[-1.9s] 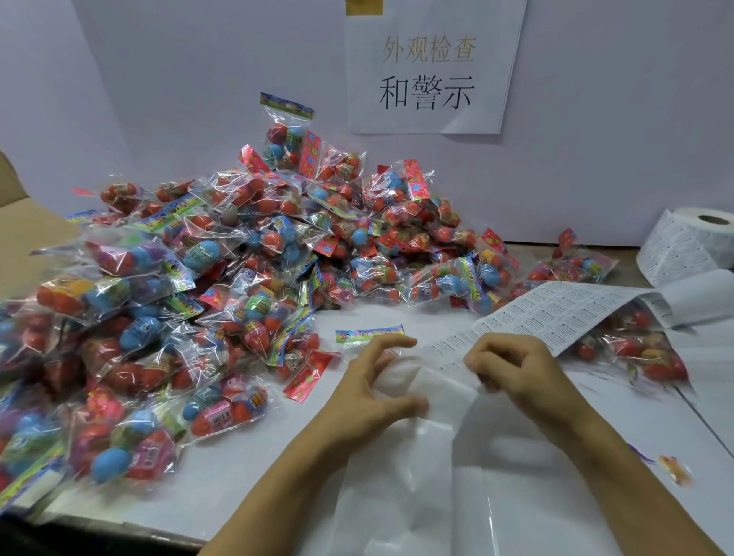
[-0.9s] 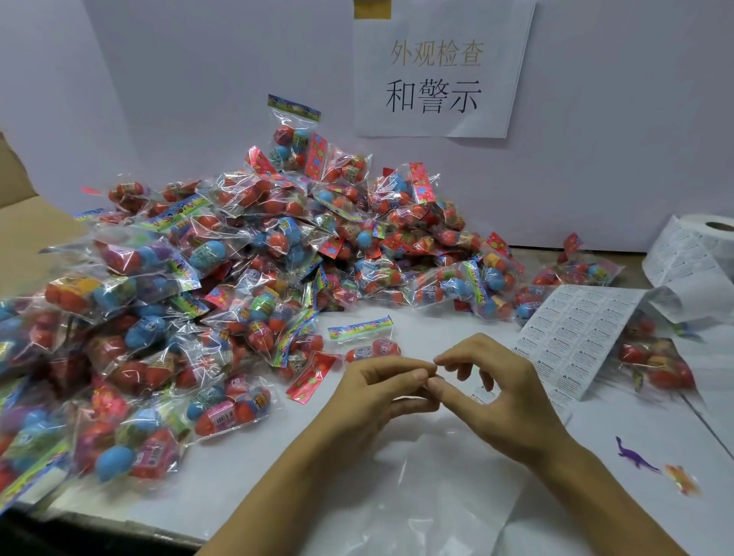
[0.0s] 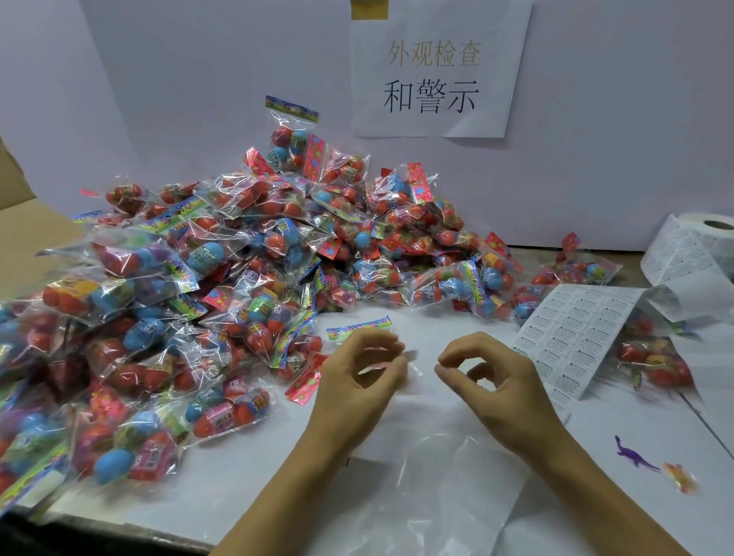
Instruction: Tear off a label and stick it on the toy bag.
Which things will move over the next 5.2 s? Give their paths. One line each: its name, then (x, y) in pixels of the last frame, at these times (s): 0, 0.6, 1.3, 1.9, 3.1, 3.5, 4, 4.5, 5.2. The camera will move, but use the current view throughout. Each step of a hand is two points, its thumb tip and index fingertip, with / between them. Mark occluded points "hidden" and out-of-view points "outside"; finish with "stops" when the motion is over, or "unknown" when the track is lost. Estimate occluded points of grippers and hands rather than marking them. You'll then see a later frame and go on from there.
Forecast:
small white label: (411, 368) (421, 376) (496, 307) (499, 293) (422, 370) (420, 376) (424, 377) (423, 369) (423, 369)
clear bag of mostly red toy eggs: (369, 353) (369, 353) (435, 387) (419, 379) (393, 345) stops
left hand: (407, 362)/(403, 343) (418, 373)/(414, 350) (440, 415)/(437, 371) (415, 361)/(419, 368) (407, 360)/(400, 342) (405, 365)/(404, 346) (426, 373)/(408, 341) (416, 368)/(400, 339) (416, 362)/(406, 338)
right hand: (438, 369)/(441, 365) (429, 372)/(432, 368) (441, 355)/(494, 300) (439, 356)/(494, 295) (429, 365)/(432, 372) (426, 371)/(433, 376) (428, 370)/(434, 377) (458, 343)/(457, 329) (433, 359)/(429, 358)

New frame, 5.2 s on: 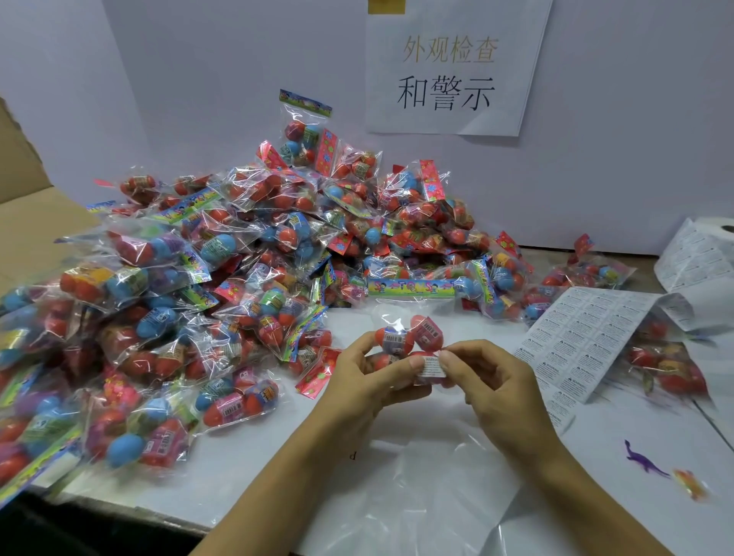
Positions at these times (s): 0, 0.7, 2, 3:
right hand: (443, 357)/(439, 356) (437, 368)/(435, 351) (439, 368)/(434, 358) (434, 374)/(432, 358)

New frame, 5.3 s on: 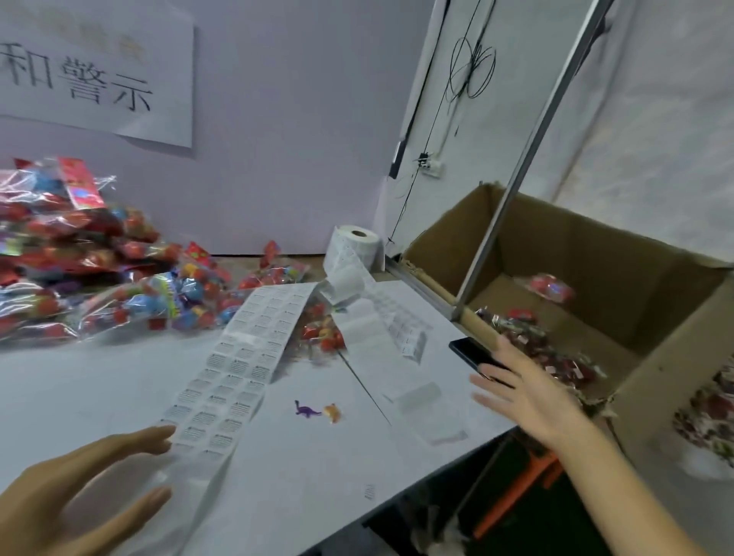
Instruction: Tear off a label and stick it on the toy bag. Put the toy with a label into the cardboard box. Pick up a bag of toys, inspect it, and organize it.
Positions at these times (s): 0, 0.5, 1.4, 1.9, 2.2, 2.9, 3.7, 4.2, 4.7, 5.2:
clear bag of red and blue toy eggs: hidden hidden outside outside outside (44, 373) (45, 401) (62, 412) (50, 416) (47, 392)

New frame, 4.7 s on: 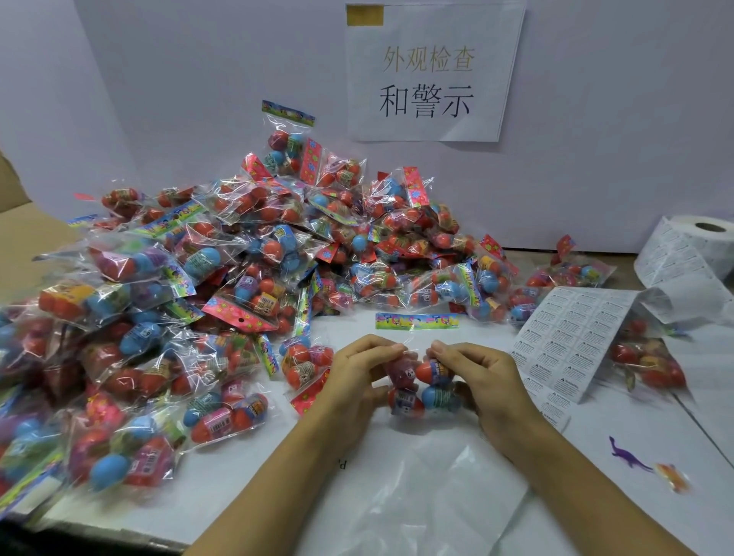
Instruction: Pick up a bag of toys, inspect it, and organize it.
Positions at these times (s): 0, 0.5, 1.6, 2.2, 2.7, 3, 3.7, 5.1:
clear bag of red and blue toy eggs: (417, 374) (419, 355) (420, 336) (418, 336) (421, 339) (433, 330) (405, 346) (421, 380)
left hand: (407, 352)/(406, 356) (408, 343)/(411, 345) (390, 336)/(403, 333) (393, 336)/(391, 329) (396, 338)/(395, 330) (396, 343)/(385, 339) (390, 327)/(406, 337) (415, 350)/(416, 346)
right hand: (432, 343)/(423, 355) (442, 342)/(431, 339) (425, 356)/(427, 334) (446, 338)/(433, 328) (443, 340)/(436, 331) (444, 342)/(450, 323) (438, 343)/(433, 341) (437, 340)/(423, 339)

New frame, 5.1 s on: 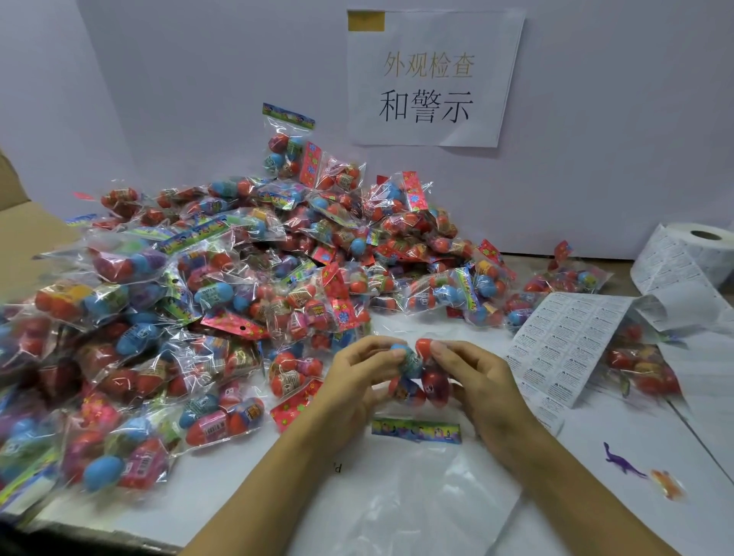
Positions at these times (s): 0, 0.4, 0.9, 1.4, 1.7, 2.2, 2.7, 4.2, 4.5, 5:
clear bag of red and blue toy eggs: (417, 384) (414, 393) (410, 385) (410, 401) (412, 392) (409, 382) (419, 367) (407, 385) (410, 379) (422, 351)
left hand: (412, 354)/(412, 350) (410, 356)/(407, 365) (387, 325)/(411, 346) (414, 362)/(412, 363) (403, 348)/(409, 359) (383, 329)/(401, 345) (384, 328)/(414, 338) (387, 329)/(408, 346) (386, 329)/(408, 339) (395, 330)/(412, 326)
right hand: (434, 345)/(420, 344) (431, 351)/(420, 354) (441, 337)/(431, 346) (422, 361)/(417, 355) (431, 348)/(418, 343) (450, 334)/(422, 337) (406, 377)/(415, 341) (431, 344)/(412, 359) (439, 343)/(415, 347) (450, 344)/(437, 334)

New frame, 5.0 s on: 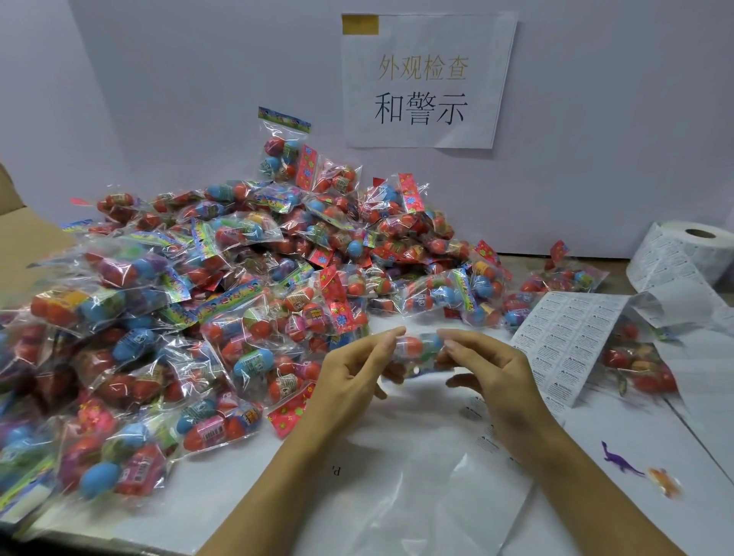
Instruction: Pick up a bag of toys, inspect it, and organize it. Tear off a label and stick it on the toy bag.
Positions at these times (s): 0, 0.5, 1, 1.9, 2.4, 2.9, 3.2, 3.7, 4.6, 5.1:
clear bag of red and blue toy eggs: (417, 353) (406, 343) (404, 388) (398, 360) stops
long white label backing strip: (550, 363) (550, 363) (550, 363) (550, 363) (562, 350) (533, 359) (521, 342) (511, 347) stops
left hand: (392, 332)/(409, 328) (402, 357)/(370, 345) (407, 357)/(413, 366) (396, 354)/(365, 291) (469, 466)/(434, 427) (412, 418)/(429, 360) (425, 402)/(428, 371) (429, 406)/(422, 355) (427, 395)/(427, 360) (431, 400)/(420, 355)
right hand: (447, 345)/(434, 335) (439, 338)/(435, 359) (422, 358)/(414, 359) (485, 318)/(460, 330) (504, 317)/(472, 331) (452, 362)/(441, 350) (446, 371)/(448, 374) (419, 385)/(430, 396) (429, 392)/(433, 401) (436, 386)/(437, 397)

